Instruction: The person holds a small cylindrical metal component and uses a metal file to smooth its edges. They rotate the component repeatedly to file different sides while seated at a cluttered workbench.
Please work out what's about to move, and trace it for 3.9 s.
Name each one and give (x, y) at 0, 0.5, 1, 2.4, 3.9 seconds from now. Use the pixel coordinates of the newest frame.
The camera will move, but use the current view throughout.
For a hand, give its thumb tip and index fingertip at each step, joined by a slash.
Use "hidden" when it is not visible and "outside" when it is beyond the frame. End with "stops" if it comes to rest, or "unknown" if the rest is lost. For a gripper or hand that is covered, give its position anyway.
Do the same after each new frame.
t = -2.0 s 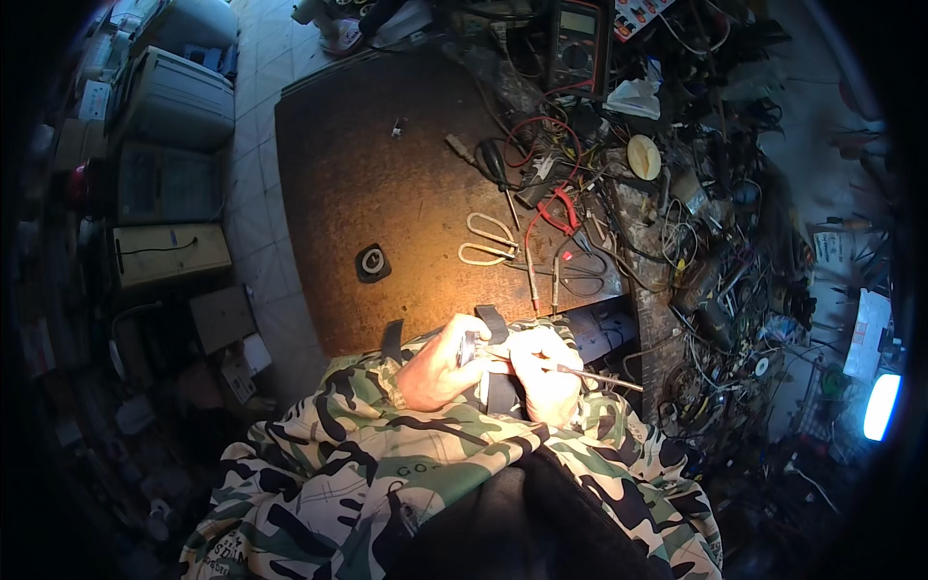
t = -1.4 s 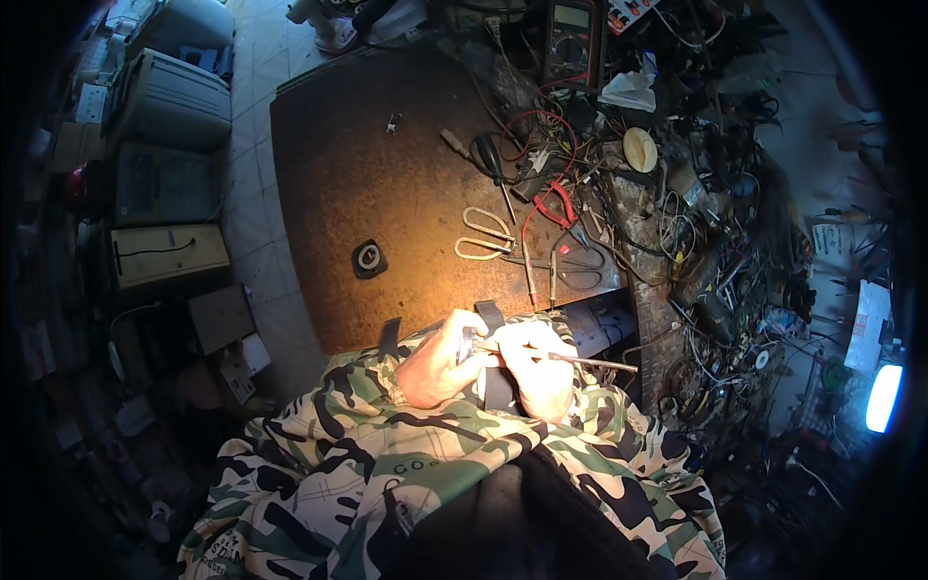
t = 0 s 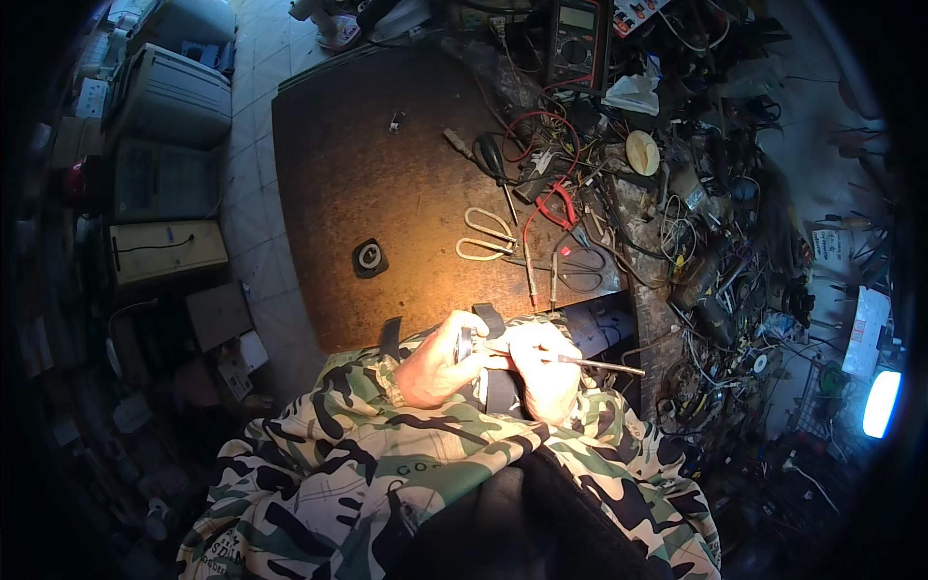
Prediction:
flat metal file: (561, 358) (559, 354) (574, 351) (555, 337) (542, 349)
left hand: (484, 359)/(482, 331) (487, 360)/(483, 328) (443, 307)/(480, 339) (458, 308)/(484, 338) (459, 345)/(466, 334)
right hand: (506, 349)/(496, 341) (501, 347)/(497, 342) (524, 332)/(520, 328) (502, 337)/(504, 333) (496, 336)/(498, 338)

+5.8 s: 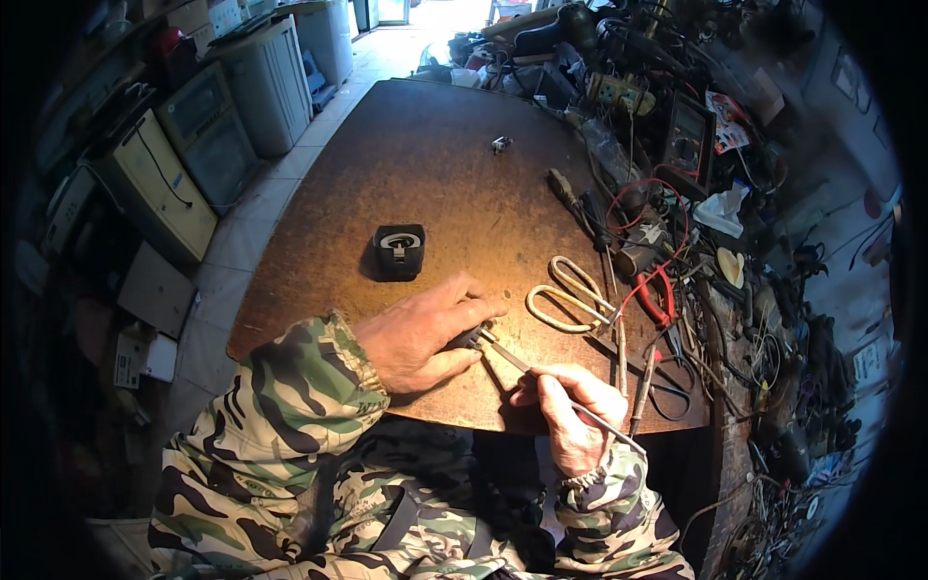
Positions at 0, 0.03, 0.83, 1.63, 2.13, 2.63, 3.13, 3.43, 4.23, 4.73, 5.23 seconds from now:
flat metal file: (564, 397) (565, 398) (557, 405) (555, 414) (560, 417) (557, 417) (552, 420) stops
left hand: (471, 359)/(500, 307) (473, 358)/(501, 306) (465, 366)/(489, 323) (462, 371)/(484, 328) stops
right hand: (543, 379)/(530, 371) (541, 380)/(528, 371) (523, 380)/(513, 377) (520, 388)/(511, 383) (525, 389)/(515, 381) (523, 391)/(514, 386) stops

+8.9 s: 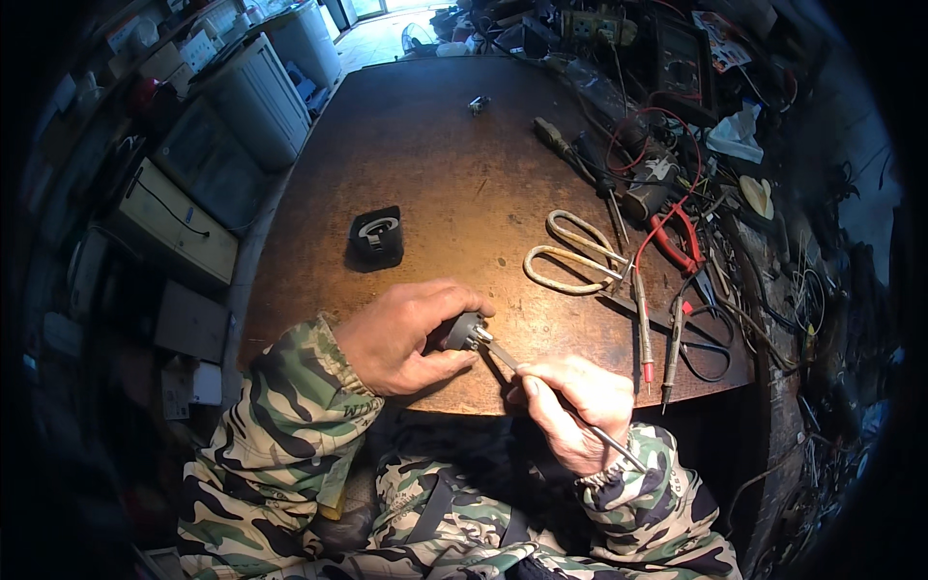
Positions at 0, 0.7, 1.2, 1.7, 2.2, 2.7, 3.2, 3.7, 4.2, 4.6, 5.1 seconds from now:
black cylindrical plug with metal prongs: (465, 332) (463, 333) (463, 331) (462, 333) (464, 333) (466, 334) (465, 332) (463, 337) (467, 339) (427, 348) (426, 363)
flat metal file: (564, 406) (565, 409) (557, 404) (555, 406) (556, 408) (559, 409) (563, 410) (562, 411) (560, 415) (592, 403) (586, 389)
left hand: (469, 363)/(484, 312) (466, 360)/(481, 313) (464, 360)/(480, 310) (467, 363)/(481, 311) (466, 362)/(481, 311) (466, 364)/(481, 312) (466, 360)/(480, 311) (466, 365)/(480, 316) (472, 367)/(484, 316) (447, 395)/(449, 325) (450, 383)/(432, 333)
right hand: (521, 383)/(517, 371) (523, 387)/(516, 375) (517, 376)/(513, 363) (520, 377)/(511, 367) (519, 379)/(512, 367) (523, 383)/(514, 372) (518, 383)/(512, 370) (524, 383)/(517, 371) (524, 389)/(519, 375) (561, 375)/(552, 370) (551, 366)/(543, 355)

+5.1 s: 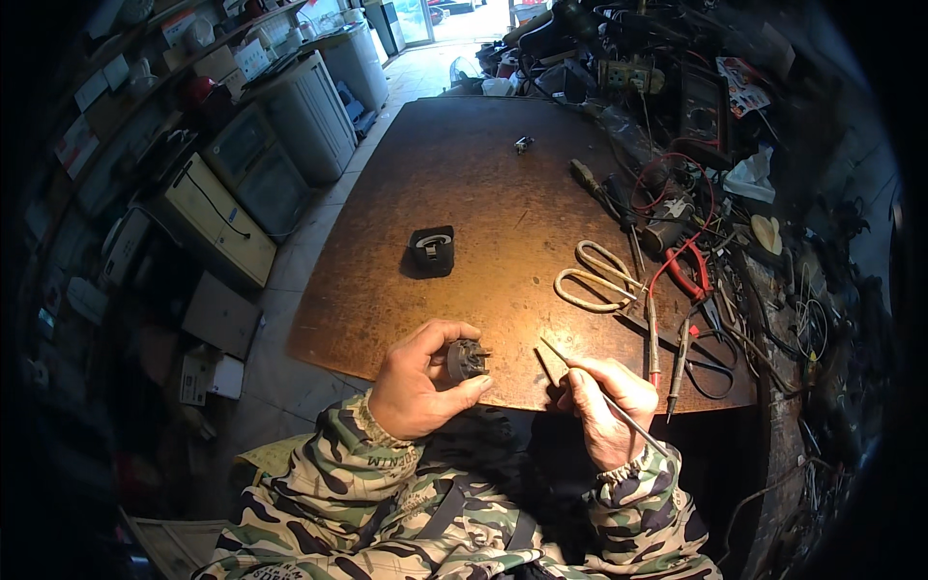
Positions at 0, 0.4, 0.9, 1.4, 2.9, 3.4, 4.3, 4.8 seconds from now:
black cylindrical plug with metal prongs: (465, 361) (481, 368) (482, 372) (484, 370) (484, 380) stops
flat metal file: (603, 397) (575, 409) (568, 423) (543, 434) (576, 430) (583, 433) (585, 429) (577, 424)
left hand: (484, 381)/(474, 336) (510, 383)/(480, 340) (505, 389)/(481, 343) (501, 394)/(490, 339) (492, 397)/(502, 350) (489, 400)/(504, 352) (491, 403)/(507, 354) (488, 400)/(497, 355)
right hand: (574, 374)/(568, 364) (551, 388)/(548, 375) (546, 412)/(550, 391) (535, 432)/(527, 409) (543, 410)/(533, 394) (548, 415)/(540, 402) (546, 410)/(539, 397) (530, 402)/(524, 388)

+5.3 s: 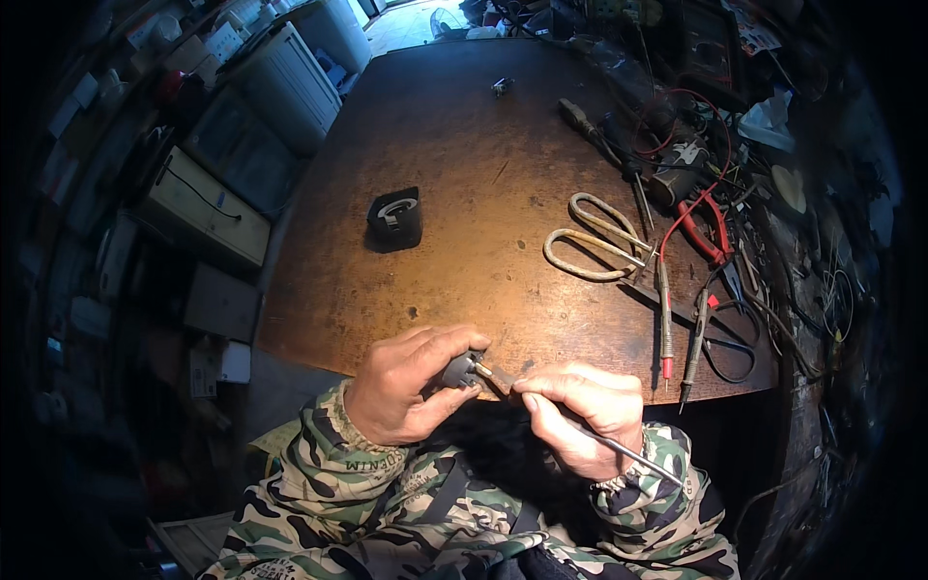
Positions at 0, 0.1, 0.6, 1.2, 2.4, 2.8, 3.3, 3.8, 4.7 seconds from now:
black cylindrical plug with metal prongs: (461, 370) (455, 369) (458, 367) (460, 379) (460, 378) (461, 369) (464, 349) (473, 360) (432, 409)
flat metal file: (580, 425) (571, 418) (573, 413) (599, 416) (605, 409) (608, 408) (583, 388) (564, 404) (524, 450)
left hand: (470, 388)/(477, 338) (470, 386)/(474, 337) (470, 385)/(473, 336) (478, 391)/(484, 340) (473, 384)/(485, 338) (479, 386)/(476, 336) (487, 373)/(475, 312) (487, 382)/(480, 324) (460, 417)/(421, 385)
right hand: (521, 395)/(512, 379) (515, 391)/(507, 376) (510, 378)/(507, 362) (534, 396)/(529, 376) (535, 389)/(530, 374) (546, 387)/(539, 371) (569, 390)/(585, 378) (568, 432)/(574, 401) (538, 475)/(530, 447)

